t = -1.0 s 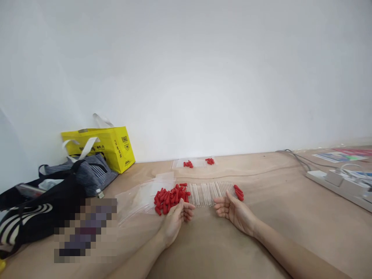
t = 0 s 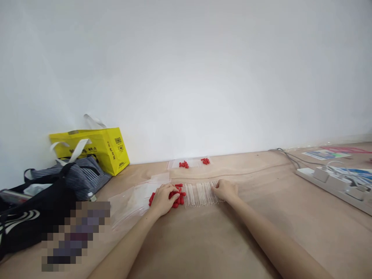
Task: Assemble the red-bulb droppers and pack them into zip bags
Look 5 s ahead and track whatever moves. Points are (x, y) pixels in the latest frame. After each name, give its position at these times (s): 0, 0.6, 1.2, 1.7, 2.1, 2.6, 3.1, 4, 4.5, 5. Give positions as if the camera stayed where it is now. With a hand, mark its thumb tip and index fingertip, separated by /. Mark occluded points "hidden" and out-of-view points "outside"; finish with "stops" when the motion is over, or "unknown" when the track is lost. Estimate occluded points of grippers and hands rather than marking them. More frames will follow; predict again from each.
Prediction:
red rubber bulb: hidden (178, 187) (194, 215) (192, 210) (189, 210) (194, 216) (194, 220) (233, 176) (231, 181) (231, 180)
clear glass dropper tube: hidden hidden (217, 202) (204, 209) (201, 212) (204, 215) (203, 218) (240, 181) (237, 188) hidden
left hand: (178, 193)/(180, 195) (181, 188)/(182, 190) (194, 217)/(199, 214) (195, 212)/(197, 213) (193, 209)/(196, 213) (196, 216)/(198, 221) (198, 220)/(198, 225) (179, 211)/(181, 212) (180, 209)/(181, 211) (182, 209)/(182, 211)
right hand: (214, 188)/(217, 190) (215, 186)/(217, 190) (219, 204)/(213, 203) (210, 214)/(203, 215) (207, 217)/(198, 216) (213, 216)/(206, 220) (210, 218)/(204, 223) (240, 183)/(238, 186) (236, 183)/(237, 186) (235, 193)/(239, 196)

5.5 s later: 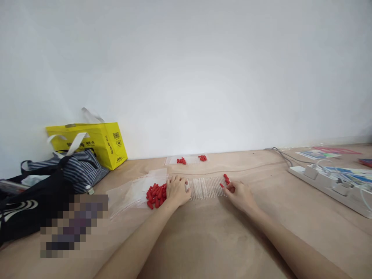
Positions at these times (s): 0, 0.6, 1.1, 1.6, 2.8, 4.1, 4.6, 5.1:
red rubber bulb: (222, 186) (215, 191) (213, 191) (205, 205) (206, 211) (209, 196) (237, 173) (229, 177)
clear glass dropper tube: hidden hidden (194, 180) (194, 206) (196, 212) (197, 204) (242, 181) (234, 183)
left hand: (189, 188)/(188, 186) (197, 182)/(190, 181) (192, 183)/(192, 185) (188, 208)/(193, 208) (190, 213)/(199, 214) (192, 211)/(196, 213) (194, 213)/(196, 212) (193, 214)/(195, 216)
right hand: (225, 188)/(227, 193) (218, 194)/(220, 198) (215, 193)/(218, 198) (204, 210)/(200, 208) (201, 215)/(197, 215) (199, 210)/(198, 205) (234, 176)/(235, 179) (233, 179)/(233, 184)

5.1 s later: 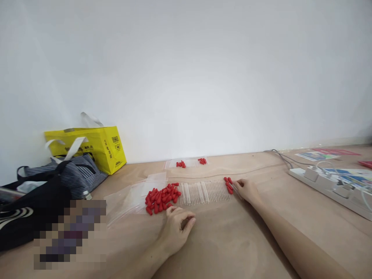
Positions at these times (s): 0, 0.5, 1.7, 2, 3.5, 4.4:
red rubber bulb: (230, 191) (230, 189) (216, 215) (216, 215) (209, 214) (208, 217)
clear glass dropper tube: hidden hidden hidden (196, 184) (197, 216) (197, 219)
left hand: (194, 219)/(196, 221) (189, 214)/(190, 218) (200, 183)/(196, 180) (197, 185)/(196, 189) (192, 216)/(194, 220) (193, 218)/(196, 223)
right hand: (234, 182)/(234, 187) (230, 190)/(233, 194) (217, 218)/(221, 216) (217, 218)/(219, 216) (204, 220)/(203, 219) (201, 221)/(197, 222)

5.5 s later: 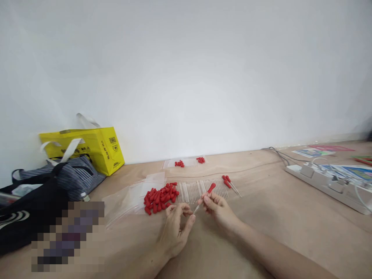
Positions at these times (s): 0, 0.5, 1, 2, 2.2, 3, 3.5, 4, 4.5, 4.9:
red rubber bulb: (212, 188) (234, 175) (232, 178) hidden hidden hidden (232, 178) stops
clear glass dropper tube: (200, 204) (239, 184) (236, 185) hidden hidden hidden (237, 190) stops
red rubber bulb: (227, 184) (227, 184) (227, 184) hidden hidden (221, 178) (202, 206) (204, 210) (206, 212) (205, 214)
clear glass dropper tube: hidden hidden hidden hidden hidden (192, 200) (192, 209) (194, 210) (196, 214) (195, 217)
left hand: (191, 216)/(191, 213) (188, 215)/(188, 216) (189, 217)/(189, 221) (187, 190)/(185, 190) (188, 188)/(185, 188) (186, 203)/(188, 204) (187, 210)/(191, 211) (188, 212)/(193, 212) (190, 215)/(194, 217) (189, 218)/(194, 220)
right hand: (204, 196)/(200, 199) (232, 181)/(234, 186) (231, 183)/(232, 183) (227, 176)/(228, 180) (230, 174)/(231, 180) (223, 177)/(225, 179) (202, 211)/(199, 208) (200, 213)/(198, 214) (200, 217)/(197, 217) (199, 220)/(196, 221)

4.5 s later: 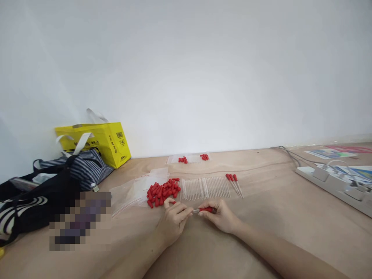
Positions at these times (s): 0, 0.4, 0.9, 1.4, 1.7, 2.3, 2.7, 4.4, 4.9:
red rubber bulb: (206, 209) (205, 212) (204, 213) (208, 207) (207, 210) (206, 195) (228, 170) (225, 176) (225, 176)
clear glass dropper tube: (195, 211) (194, 213) (194, 214) (196, 209) (196, 212) (195, 204) hidden hidden (229, 188)
red rubber bulb: hidden hidden hidden hidden hidden hidden hidden (179, 191) (190, 220)
clear glass dropper tube: hidden hidden hidden hidden hidden hidden hidden (207, 180) (207, 205)
left hand: (190, 211)/(194, 214) (189, 214)/(194, 216) (189, 214)/(194, 218) (192, 211)/(196, 210) (192, 212)/(195, 215) (191, 210)/(196, 207) (187, 207)/(190, 207) (181, 192)/(184, 194) (183, 226)/(191, 213)
right hand: (200, 214)/(197, 214) (199, 217)/(195, 218) (197, 217)/(195, 219) (199, 212)/(199, 212) (197, 216)/(200, 215) (202, 201)/(200, 201) (229, 176)/(228, 171) (208, 181)/(210, 186) (212, 208)/(212, 213)

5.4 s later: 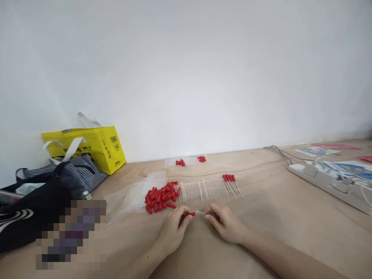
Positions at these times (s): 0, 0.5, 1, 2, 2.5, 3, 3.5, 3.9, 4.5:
red rubber bulb: (189, 214) (189, 215) (191, 219) (192, 218) (194, 193) (225, 177) stops
clear glass dropper tube: (202, 213) (200, 216) (201, 219) (198, 216) (206, 198) (231, 185) (231, 186) hidden hidden
left hand: (190, 215)/(192, 219) (192, 216)/(195, 219) (193, 219)/(196, 224) (193, 220)/(197, 220) (184, 212)/(183, 197) (173, 206)/(177, 203) (175, 204)/(177, 206) (187, 214)/(187, 215) (184, 213)/(185, 213)
right hand: (208, 216)/(207, 220) (206, 219)/(206, 225) (208, 217)/(204, 222) (202, 216)/(200, 222) (215, 201)/(211, 202) (233, 185)/(231, 189) (230, 185)/(231, 185) (228, 185)/(228, 188) (230, 188)/(229, 188)

